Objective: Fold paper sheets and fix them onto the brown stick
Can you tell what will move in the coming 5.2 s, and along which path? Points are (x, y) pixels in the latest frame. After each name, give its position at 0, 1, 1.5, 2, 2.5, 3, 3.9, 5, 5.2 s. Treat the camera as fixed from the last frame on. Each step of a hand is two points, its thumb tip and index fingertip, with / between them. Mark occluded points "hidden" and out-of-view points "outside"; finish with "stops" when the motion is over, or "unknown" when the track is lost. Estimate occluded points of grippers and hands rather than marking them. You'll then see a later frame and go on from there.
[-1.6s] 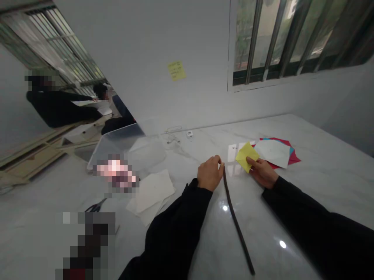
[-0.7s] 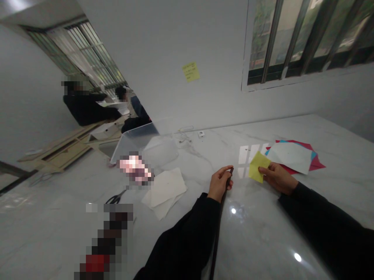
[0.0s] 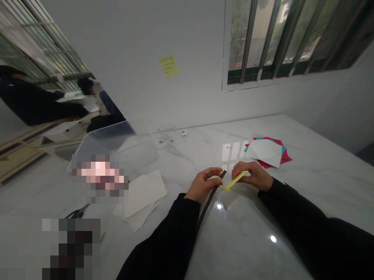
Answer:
brown stick: (204, 212) (203, 222) (202, 226) (201, 227) (201, 228) (200, 215) (202, 205) stops
yellow paper sheet: (236, 180) (231, 181) (231, 180) (229, 179) (229, 179) (234, 169) (221, 154) stops
left hand: (224, 181)/(222, 172) (226, 186)/(228, 179) (227, 186)/(228, 179) (226, 184)/(228, 175) (226, 185)/(229, 175) (221, 180)/(222, 174) (216, 174)/(214, 167) stops
right hand: (234, 181)/(233, 180) (233, 184)/(229, 179) (232, 183)/(225, 175) (232, 180)/(226, 174) (230, 180)/(224, 173) (236, 170)/(231, 167) (233, 171)/(229, 175) (245, 219)/(236, 224) (233, 178)/(228, 179)

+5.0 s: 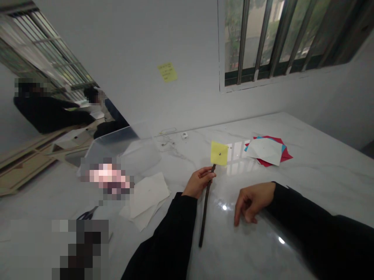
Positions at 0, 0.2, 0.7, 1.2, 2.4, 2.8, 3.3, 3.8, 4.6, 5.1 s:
yellow paper sheet: (219, 153) (220, 155) (224, 158) (227, 160) (221, 157) (224, 159) (222, 156) (221, 156) (221, 155) (224, 152)
small metal pin: (220, 154) (221, 155) (224, 158) (228, 160) (222, 157) (225, 159) (222, 157) (222, 156) (221, 156) (224, 153)
right hand: (244, 217)/(236, 222) (232, 177)/(228, 179) (237, 164)/(242, 150) (236, 166)/(235, 154) (232, 186)/(235, 193) (240, 162)/(238, 153) (239, 162)/(236, 159) (237, 207)/(227, 209) (238, 206)/(235, 210) (232, 174)/(228, 171)

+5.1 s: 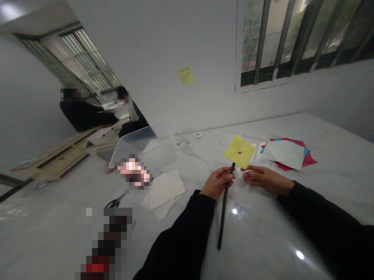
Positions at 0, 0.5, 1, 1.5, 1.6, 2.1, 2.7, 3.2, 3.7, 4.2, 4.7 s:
brown stick: (224, 205) (246, 216) (240, 224) (242, 223) (244, 223) (241, 227) (236, 227) (260, 228) stops
yellow paper sheet: (240, 152) (232, 155) (224, 166) (230, 169) (233, 171) (235, 173) (235, 173) (239, 167) (235, 172) (235, 172) (236, 175)
small metal pin: (240, 152) (231, 155) (223, 166) (229, 169) (232, 170) (234, 172) (236, 172) (239, 167) (235, 173) (235, 172) hidden
left hand: (233, 177)/(233, 170) (233, 177)/(234, 171) (222, 168)/(223, 166) (228, 171)/(229, 167) (231, 173)/(232, 168) (233, 174)/(235, 169) (234, 174)/(236, 170) (223, 166)/(226, 166) (233, 173)/(234, 171) (233, 173)/(233, 169) (237, 176)/(235, 170)
right hand: (247, 173)/(242, 171) (236, 195)/(232, 199) (233, 213)/(230, 218) (241, 175)/(237, 176) (241, 174)/(237, 174) (241, 176)/(238, 176) (241, 176)/(239, 175) (245, 171)/(245, 172) (242, 177)/(243, 177) (242, 176)/(242, 176) (247, 171)/(249, 158)

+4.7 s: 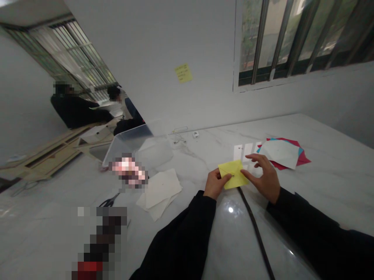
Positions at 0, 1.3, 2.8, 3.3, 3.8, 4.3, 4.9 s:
yellow paper sheet: (233, 174) (224, 169) (229, 171) (235, 174) (230, 172) (230, 173) (228, 170)
left hand: (233, 175)/(232, 169) (221, 166)/(221, 167) (227, 175)/(223, 168) (231, 179)/(226, 164) (217, 169)/(218, 167) (220, 168)/(216, 170) (215, 164)/(211, 165)
right hand: (243, 170)/(245, 157) (245, 168)/(246, 168) (232, 174)/(238, 152) (241, 169)/(237, 159) (239, 168)/(243, 158) (235, 170)/(232, 164) (234, 174)/(238, 178)

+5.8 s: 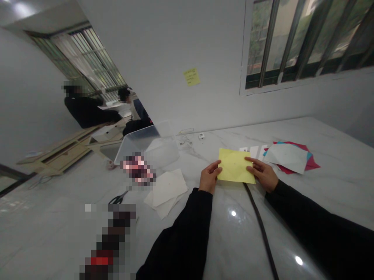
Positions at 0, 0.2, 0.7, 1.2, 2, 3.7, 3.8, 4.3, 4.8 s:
yellow paper sheet: (236, 166) (236, 164) (235, 168) (198, 161) (171, 191) stops
white paper sheet: (288, 157) (288, 157) (288, 157) (288, 157) (288, 157) (288, 154) (288, 153) (289, 146) (266, 160)
left hand: (223, 168)/(220, 161) (220, 166)/(220, 160) (221, 167)/(221, 158) (199, 167)/(197, 154) (159, 179)/(147, 176) (225, 175)/(227, 176) (226, 176)/(229, 176) (226, 176)/(229, 175) (232, 177)/(227, 166)
right hand: (247, 167)/(245, 159) (248, 166)/(246, 159) (247, 169)/(244, 160) (246, 169)/(242, 160) (244, 168)/(238, 167) (275, 159)/(277, 152) (275, 160)/(277, 153) (291, 148)/(290, 146) unknown

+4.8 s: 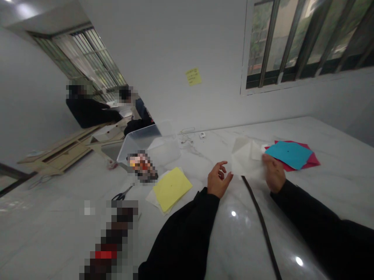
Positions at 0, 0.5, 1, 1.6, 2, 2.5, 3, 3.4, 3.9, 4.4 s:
white paper sheet: (266, 158) (240, 173) (242, 169) (235, 174) (236, 175) (236, 178) stops
left hand: (233, 174)/(228, 164) (227, 168)/(228, 166) (232, 171)/(231, 164) (231, 171)/(229, 165) (235, 173)/(231, 168) (236, 175)/(233, 170) stops

